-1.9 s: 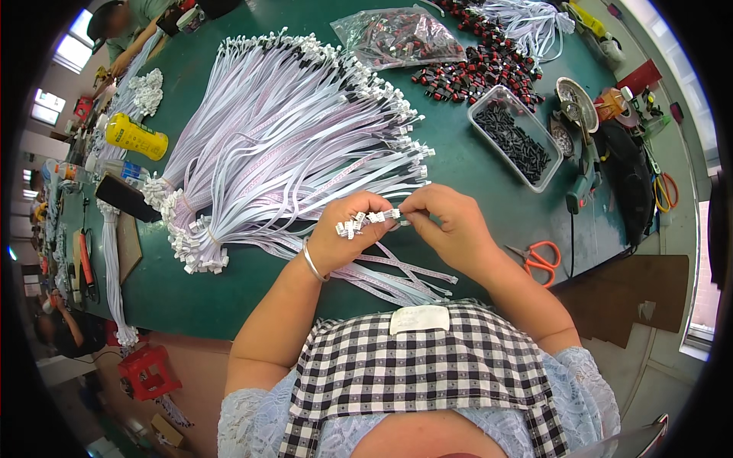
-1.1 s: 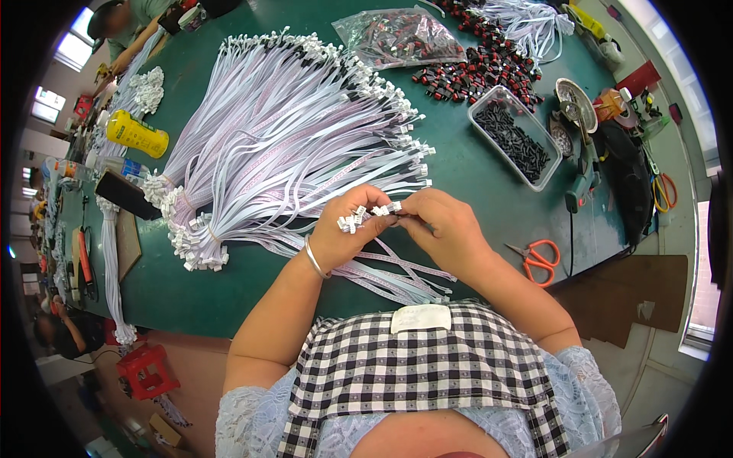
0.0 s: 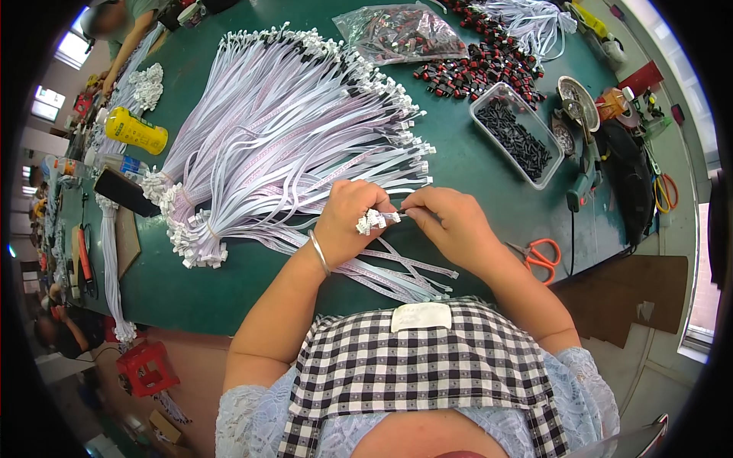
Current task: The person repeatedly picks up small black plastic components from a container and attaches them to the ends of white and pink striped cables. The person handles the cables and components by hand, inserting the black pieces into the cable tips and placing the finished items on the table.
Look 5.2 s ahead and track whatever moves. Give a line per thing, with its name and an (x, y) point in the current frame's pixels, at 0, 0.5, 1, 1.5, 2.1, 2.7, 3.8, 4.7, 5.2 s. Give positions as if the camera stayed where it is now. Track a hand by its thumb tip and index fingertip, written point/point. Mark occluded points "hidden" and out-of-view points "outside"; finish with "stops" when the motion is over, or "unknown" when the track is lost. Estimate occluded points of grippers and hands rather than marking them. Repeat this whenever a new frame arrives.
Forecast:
white and pink ribbon cable: (401, 214) (407, 214) (413, 215) (424, 208) (421, 215) stops
small black plastic sleeve: hidden hidden hidden hidden hidden hidden hidden (474, 209) (440, 203)
left hand: (386, 222)/(383, 213) (395, 224)/(398, 208) (394, 220)/(398, 209) (401, 215)/(403, 201) (396, 216)/(395, 210) (396, 212)/(395, 208) (397, 215)/(393, 213) stops
right hand: (414, 215)/(406, 204) (422, 213)/(425, 209) (427, 218)/(429, 216) (441, 206)/(446, 198) (486, 157)/(487, 154) (523, 142)/(527, 139) (500, 215)/(495, 207) (482, 209)/(480, 203) (446, 205)/(444, 200)

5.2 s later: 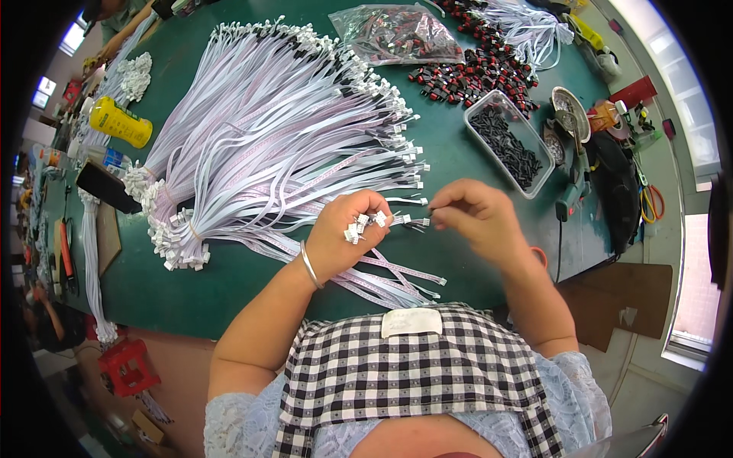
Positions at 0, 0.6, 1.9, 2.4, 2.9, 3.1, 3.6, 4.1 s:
bunch of white and pink cables with white connectors: (361, 226) (364, 226) (361, 227) (362, 229) (360, 228) (351, 233) (331, 224) (339, 242)
small black plastic sleeve: (431, 210) (409, 215) (405, 213) (406, 217) hidden hidden hidden hidden
left hand: (389, 223)/(384, 219) (388, 223)/(384, 217) (391, 222)/(386, 217) (390, 225)/(385, 219) (388, 229)/(387, 217) (381, 228)/(388, 200) (370, 216)/(370, 202) (373, 221)/(373, 210)
right hand: (436, 212)/(435, 207) (415, 217)/(416, 210) (413, 216)/(414, 209) (416, 219)/(416, 213) (409, 222)/(409, 216) (408, 222)/(410, 216) (418, 223)/(418, 218) (417, 228)/(416, 221)

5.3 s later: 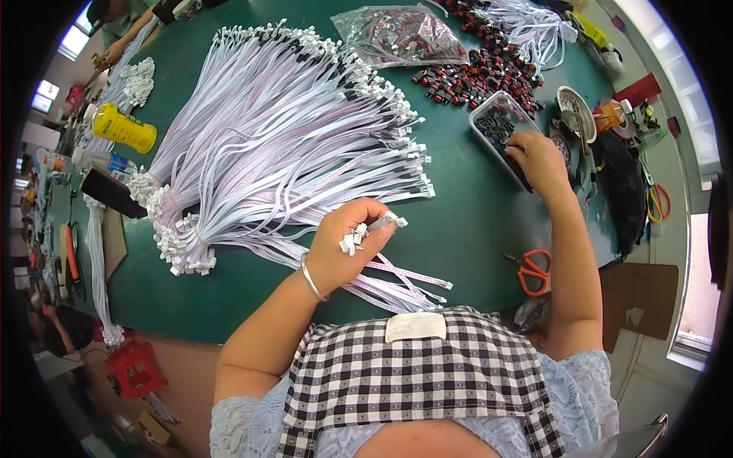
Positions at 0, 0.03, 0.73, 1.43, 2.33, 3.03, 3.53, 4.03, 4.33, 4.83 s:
bunch of white and pink cables with white connectors: (356, 237) (356, 237) (352, 226) (356, 227) (357, 229) (351, 237) (366, 244) (363, 247) (367, 247) (374, 261)
white and pink ribbon cable: hidden hidden (381, 212) (384, 215) (388, 214) (390, 229) (395, 244) (399, 238) (398, 241) (413, 220)
small black plastic sleeve: hidden hidden (502, 152) (415, 217) (403, 217) hidden hidden hidden hidden hidden
left hand: (391, 230)/(388, 225) (391, 229)/(389, 224) (390, 227)/(386, 220) (390, 228)/(389, 222) (394, 230)/(390, 223) (390, 244)/(389, 225) (391, 258)/(393, 221) (387, 248)/(387, 232) (388, 246)/(386, 234) (402, 239)/(407, 229)
right hand: (511, 153)/(511, 143) (512, 152)/(511, 143) (508, 159)/(507, 148) (421, 218)/(417, 211) (410, 225)/(405, 216) (414, 230)/(408, 221) (412, 242)/(404, 236) (421, 233)/(414, 227) (409, 240)/(404, 235) (427, 220)/(422, 214)

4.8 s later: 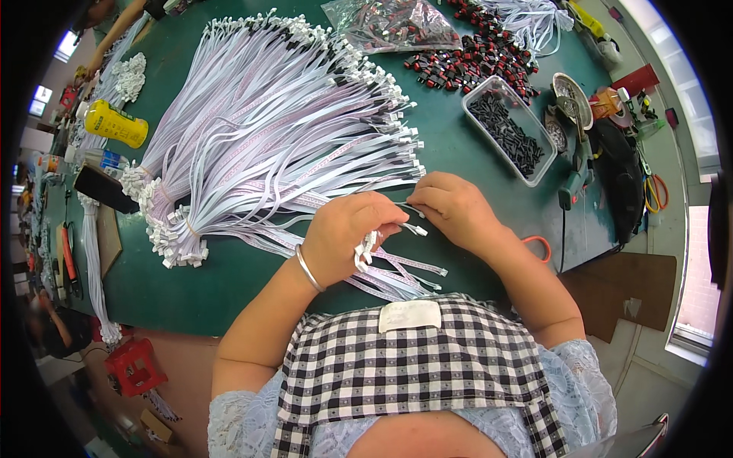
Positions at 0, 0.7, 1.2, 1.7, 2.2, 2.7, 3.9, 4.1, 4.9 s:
bunch of white and pink cables with white connectors: (366, 248) (361, 223) (355, 220) (354, 224) (355, 221) (353, 222) (356, 224) (355, 223) (355, 233)
white and pink ribbon cable: hidden (400, 212) (394, 205) (395, 210) (399, 213) (395, 212) (395, 215) (394, 214) (384, 230)
small black plastic sleeve: hidden hidden hidden hidden (437, 199) (405, 200) (402, 208) (402, 207) hidden
left hand: (394, 225)/(399, 215) (388, 218)/(389, 211) (383, 213)/(390, 200) (383, 219)/(390, 195) (389, 220)/(387, 215) (385, 219)/(384, 214) (385, 218)/(384, 213) (385, 218)/(385, 213) (382, 243)/(383, 204)
right hand: (420, 207)/(415, 201) (510, 143)/(511, 137) (522, 128)/(515, 117) (475, 193)/(466, 184) (444, 200)/(436, 189) (415, 203)/(407, 195) (412, 211)/(406, 204) (410, 209)/(406, 202) (401, 231)/(395, 225)

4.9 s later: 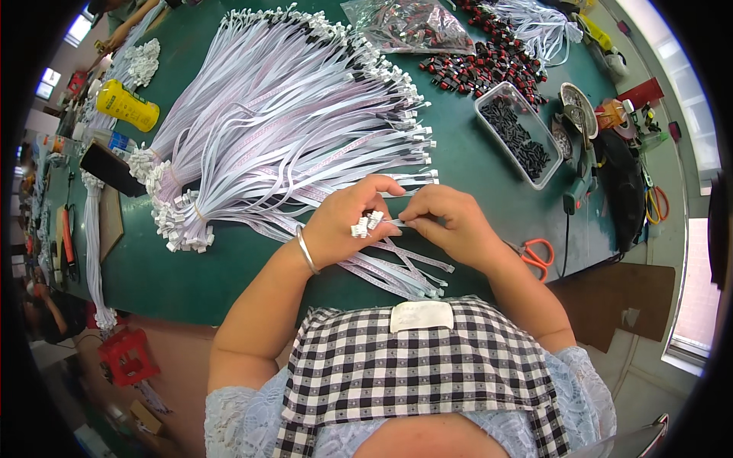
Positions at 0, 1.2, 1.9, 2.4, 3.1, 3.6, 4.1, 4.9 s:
bunch of white and pink cables with white connectors: (366, 224) (368, 193) (356, 199) (351, 192) (343, 195) (336, 194) stops
white and pink ribbon cable: (396, 222) (410, 192) (410, 192) (410, 192) hidden hidden hidden hidden
small black plastic sleeve: hidden hidden hidden hidden (431, 200) (403, 158) (395, 191) (392, 192)
left hand: (392, 236)/(395, 197) (385, 206)/(378, 188) (384, 203)/(389, 199) (383, 197)/(382, 192) (376, 199)/(378, 198) (372, 193)/(373, 192) stops
right hand: (412, 225)/(407, 218) (510, 140)/(508, 126) (519, 124)/(521, 123) (469, 306)/(449, 300) (432, 209)/(424, 199) (407, 164)/(400, 156) (402, 194)/(396, 184) unknown

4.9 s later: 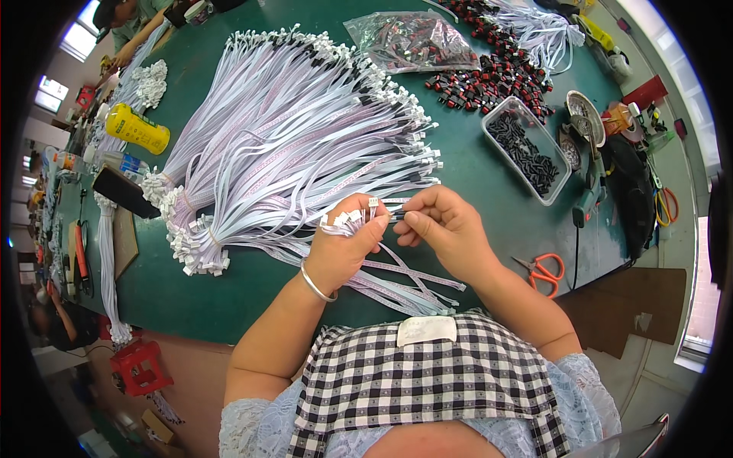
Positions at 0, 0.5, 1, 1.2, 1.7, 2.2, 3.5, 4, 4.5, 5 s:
bunch of white and pink cables with white connectors: (347, 222) (349, 226) (349, 227) (352, 228) (349, 230) (353, 236) stops
white and pink ribbon cable: (392, 218) (393, 217) (393, 218) (393, 219) (397, 219) (402, 225) (408, 221) stops
left hand: (386, 219)/(385, 212) (387, 222)/(390, 215) (388, 224)/(390, 217) (390, 227)/(392, 220) (388, 236)/(389, 207) stops

